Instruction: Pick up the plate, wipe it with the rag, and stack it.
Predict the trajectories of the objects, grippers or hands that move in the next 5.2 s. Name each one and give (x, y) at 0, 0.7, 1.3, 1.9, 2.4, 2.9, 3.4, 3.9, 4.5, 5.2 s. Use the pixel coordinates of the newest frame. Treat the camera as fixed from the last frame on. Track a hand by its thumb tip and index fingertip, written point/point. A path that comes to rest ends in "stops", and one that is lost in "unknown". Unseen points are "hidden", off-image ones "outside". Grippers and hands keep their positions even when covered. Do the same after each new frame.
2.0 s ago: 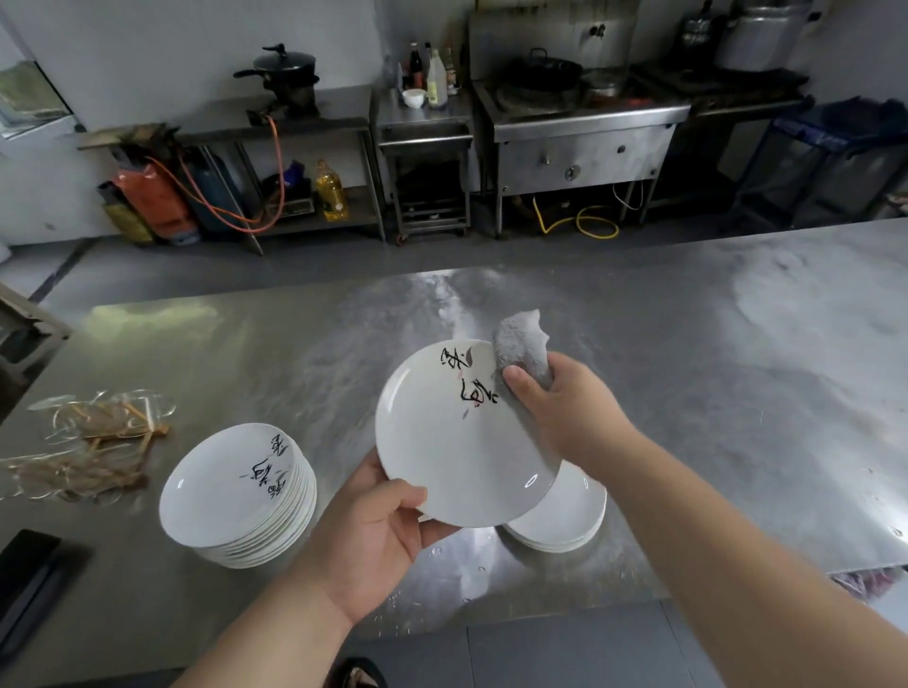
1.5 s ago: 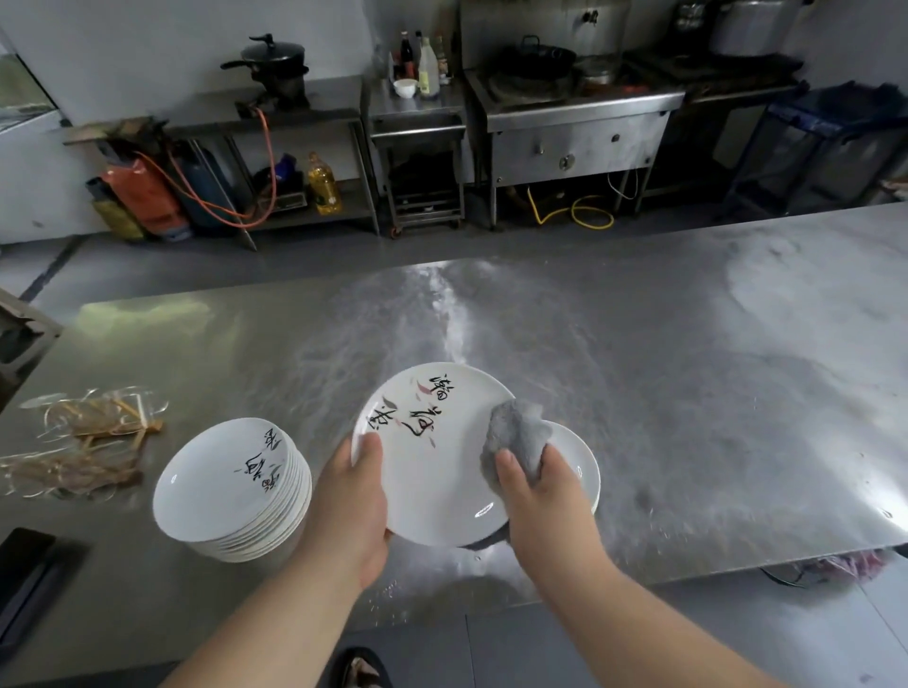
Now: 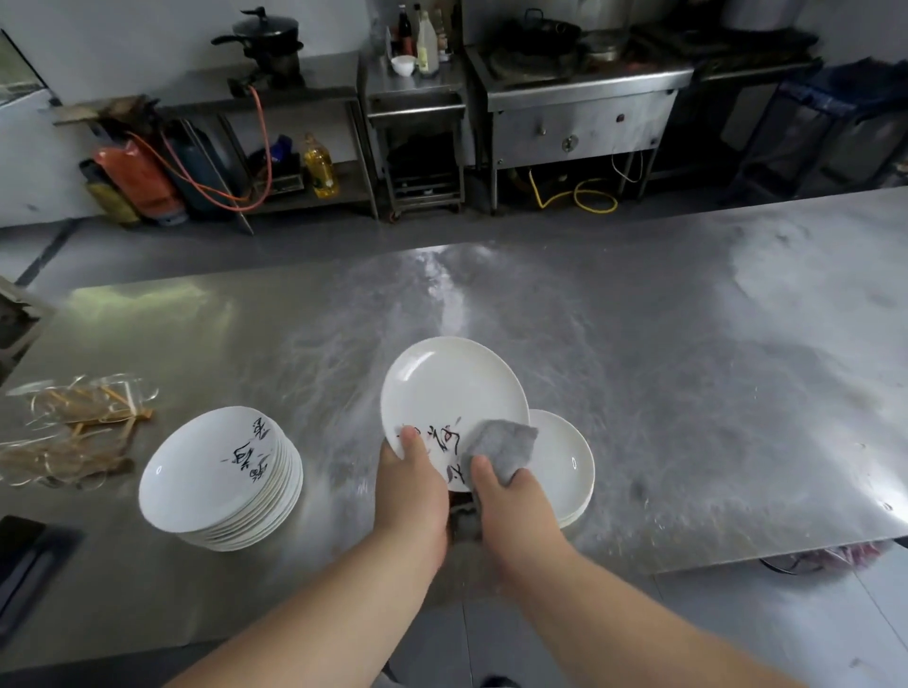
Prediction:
white plate with black calligraphy: (454, 413) (528, 480) (531, 462) (523, 459) stops
white plate with black calligraphy: (209, 470) (209, 470) (209, 470) (209, 470) (209, 470) (201, 469) (158, 428) (131, 401) (166, 374) (212, 373)
gray rag: (499, 448) (605, 480) (595, 457) (515, 415) (273, 428) (259, 435) (222, 412) (125, 393) (135, 340) (216, 294)
left hand: (400, 429)/(416, 419) (471, 453)/(465, 463) (486, 442)/(469, 441) (372, 426)/(357, 437) (138, 476)/(127, 476) (148, 479)/(127, 501) (107, 446)/(123, 420) (83, 432)/(112, 370) (115, 407)/(151, 352) (150, 408)/(187, 348)
right hand: (476, 457)/(470, 480) (593, 478)/(609, 503) (584, 463)/(604, 479) (506, 428)/(521, 440) (262, 443)/(286, 441) (256, 447)/(275, 450) (224, 405)/(233, 432) (133, 385)/(148, 339) (37, 462)/(117, 366) (150, 374)/(200, 295)

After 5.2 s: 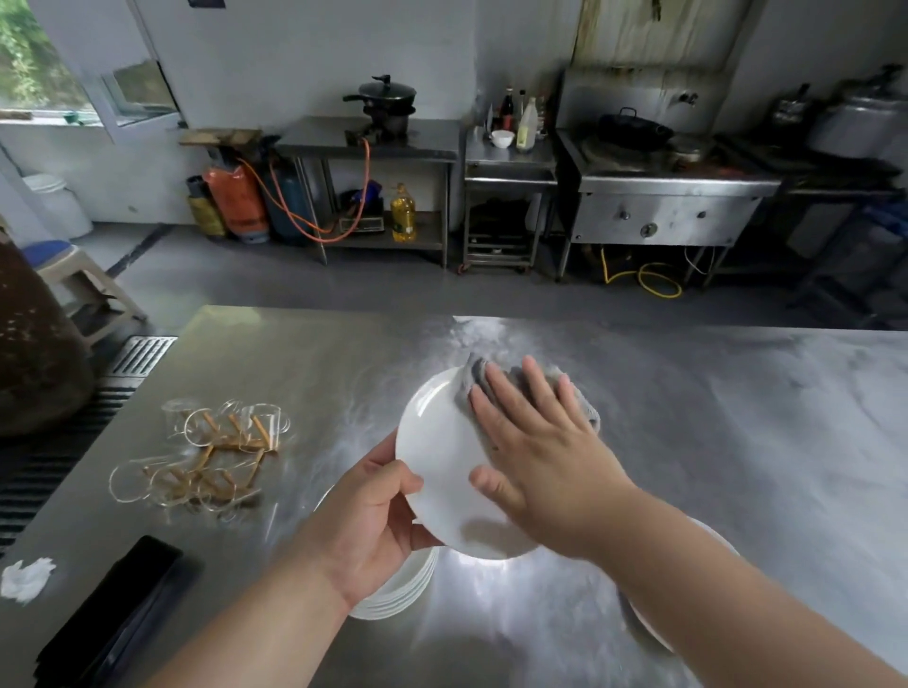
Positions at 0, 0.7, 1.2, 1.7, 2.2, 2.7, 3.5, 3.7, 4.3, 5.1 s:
white plate with black calligraphy: (482, 461) (494, 424) (505, 428) (515, 435) (499, 430) (513, 438) (527, 431) (519, 453) (510, 422) (531, 423)
gray rag: (518, 390) (517, 463) (547, 456) (583, 407) (575, 429) (582, 442) (598, 382) (584, 437) (580, 388) (585, 468)
left hand: (422, 487)/(450, 428) (440, 459)/(464, 411) (455, 459)/(476, 410) (458, 452)/(479, 414) (437, 399)/(468, 381) (444, 414)/(472, 391) (454, 385)/(475, 399) (448, 417)/(466, 438) (446, 388)/(467, 394) (493, 456)/(501, 426)
right hand: (471, 467)/(476, 380) (468, 582)/(466, 469) (505, 543)/(507, 460) (586, 425)/(558, 403) (571, 431)/(583, 445) (569, 453)/(581, 462) (594, 399)/(601, 412) (577, 451)/(584, 462) (582, 400)/(582, 411) (591, 462)/(562, 471)

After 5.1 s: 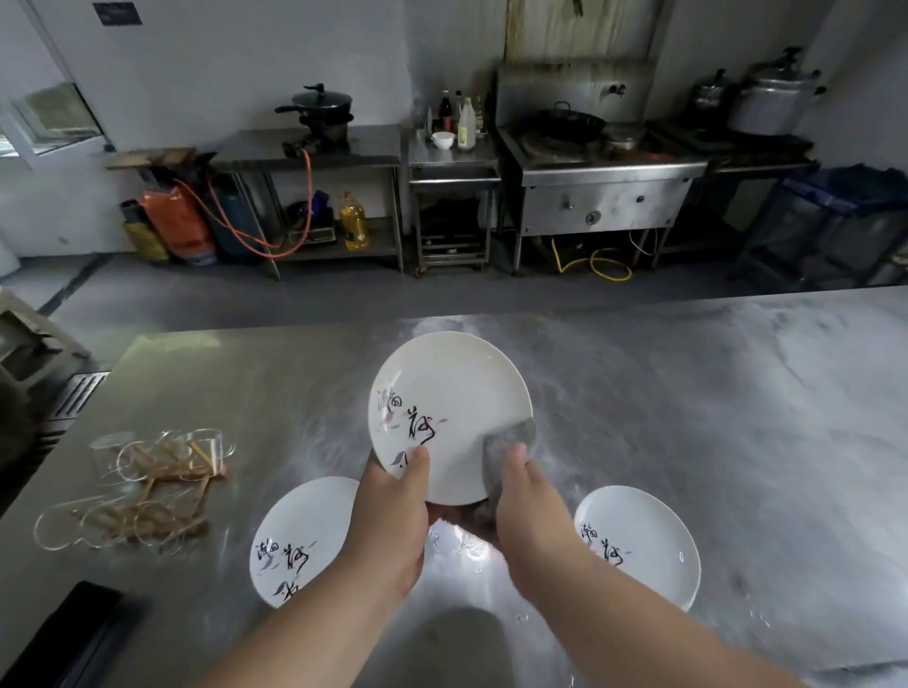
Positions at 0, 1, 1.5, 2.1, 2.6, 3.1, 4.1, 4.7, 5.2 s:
white plate with black calligraphy: (451, 417) (594, 459) (610, 501) (559, 496) (501, 491) (497, 495) (507, 469) (539, 441) (507, 405)
gray rag: (506, 454) (599, 531) (664, 450) (605, 439) (501, 459) (452, 465) (525, 441) (574, 395) (555, 397)
left hand: (416, 453)/(422, 423) (511, 462)/(524, 443) (508, 433)/(527, 442) (486, 489)/(441, 425) (444, 446)/(483, 439) (451, 457)/(481, 439) (448, 424)/(483, 414) (457, 402)/(510, 389) (443, 391)/(473, 377)
right hand: (510, 447)/(486, 459) (578, 526)/(571, 550) (652, 467)/(649, 473) (623, 448)/(588, 435) (509, 526)/(494, 450) (460, 519)/(462, 438) (523, 418)/(523, 359) (568, 372)/(549, 341) (572, 369)/(572, 334)

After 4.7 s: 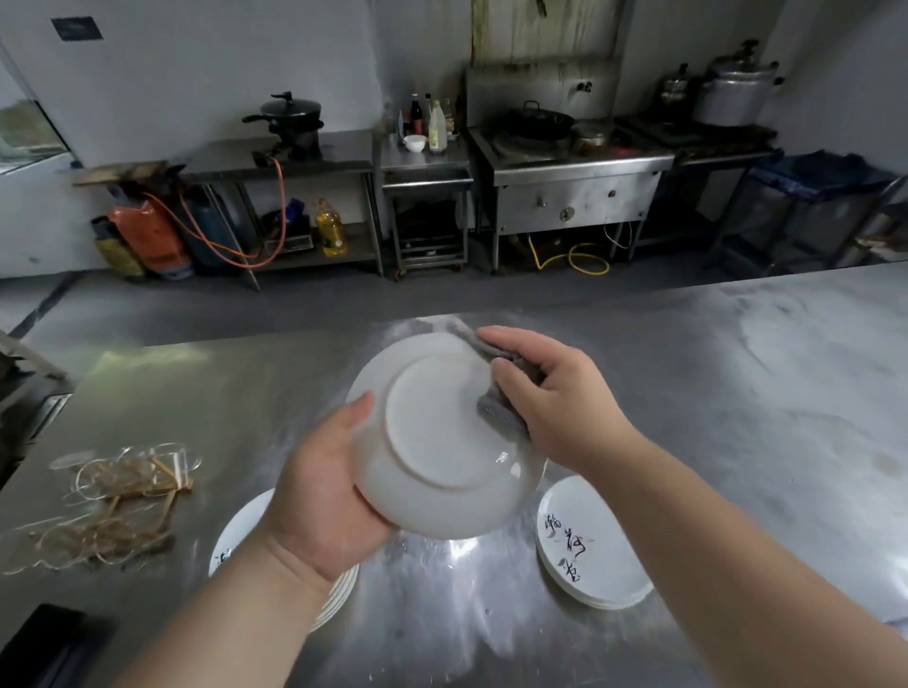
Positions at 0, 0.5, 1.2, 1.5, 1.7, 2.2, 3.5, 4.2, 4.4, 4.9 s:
white plate with black calligraphy: (447, 434) (423, 401) (439, 416) (466, 403) (488, 404) (579, 534) (600, 533) stops
gray rag: (505, 389) (491, 392) (495, 444) (516, 413) (530, 445) (671, 570) (662, 562) (476, 474) (374, 495) (341, 511)
left hand: (384, 402)/(435, 386) (373, 392)/(409, 376) (398, 408)/(439, 403) (432, 403)/(457, 393) (461, 412)/(493, 408) (544, 524)/(546, 512) (547, 508)/(538, 499) (377, 485)/(372, 488) (250, 518)/(239, 529) (228, 564)/(202, 587)
right hand: (498, 366)/(479, 337) (502, 363)/(507, 329) (470, 452)/(508, 390) (538, 381)/(536, 377) (498, 452)/(550, 406) (643, 518)/(669, 564) (651, 537)/(653, 521) (463, 465)/(464, 455) (359, 484)/(364, 476) (332, 517)/(342, 515)

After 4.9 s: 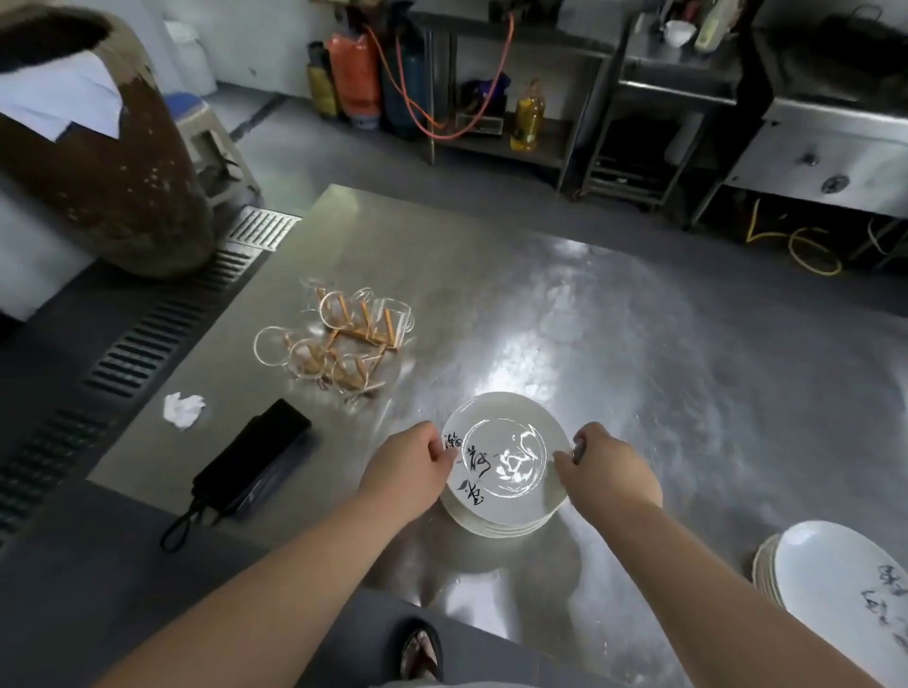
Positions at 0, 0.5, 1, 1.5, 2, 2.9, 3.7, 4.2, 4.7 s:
white plate with black calligraphy: (502, 458) (510, 448) (548, 372) (556, 386) (556, 387) (542, 358) (594, 419) (554, 376) (558, 358)
gray rag: (579, 451) (592, 466) (652, 354) (559, 322) (574, 293) (608, 304) (562, 359) (625, 330) (645, 349)
left hand: (454, 448)/(431, 459) (457, 425)/(435, 435) (493, 373)/(514, 338) (497, 391)/(533, 339) (492, 394)/(537, 348) (493, 387)/(522, 338) (517, 430)/(566, 372) (498, 405)/(534, 355) (505, 387)/(535, 337)
right hand: (568, 453)/(578, 455) (582, 465)/(584, 461) (679, 327)/(683, 308) (523, 420)/(553, 333) (514, 403)/(549, 304) (545, 391)/(597, 304) (533, 442)/(551, 329) (579, 399)/(618, 311) (584, 419)/(629, 344)

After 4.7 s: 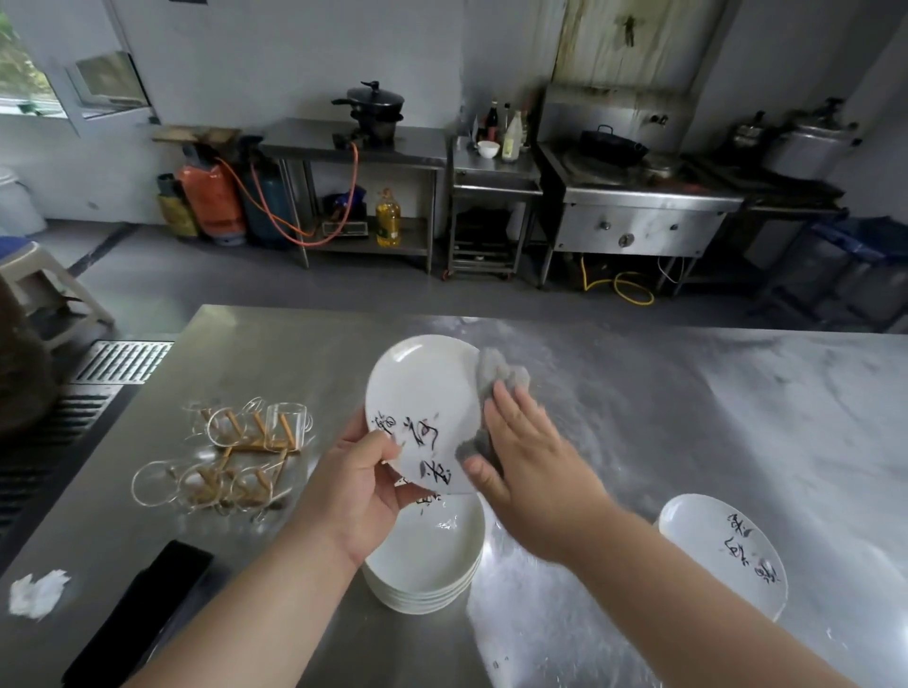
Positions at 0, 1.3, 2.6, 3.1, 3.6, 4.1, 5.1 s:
white plate with black calligraphy: (436, 414) (456, 457) (465, 424) (536, 429) (599, 461) (639, 457) (649, 482)
gray rag: (495, 390) (508, 470) (517, 439) (604, 465) (645, 392) (591, 416) (583, 412)
left hand: (400, 450)/(414, 402) (390, 428)/(423, 420) (407, 411)/(423, 404) (450, 408)/(524, 462) (553, 442)/(556, 431) (608, 432)/(610, 402) (620, 446)/(635, 421)
right hand: (462, 456)/(487, 389) (515, 438)/(526, 425) (528, 412)/(531, 406) (609, 434)/(599, 430) (669, 407)/(635, 398) (602, 453)/(574, 401) (602, 404)/(567, 398)

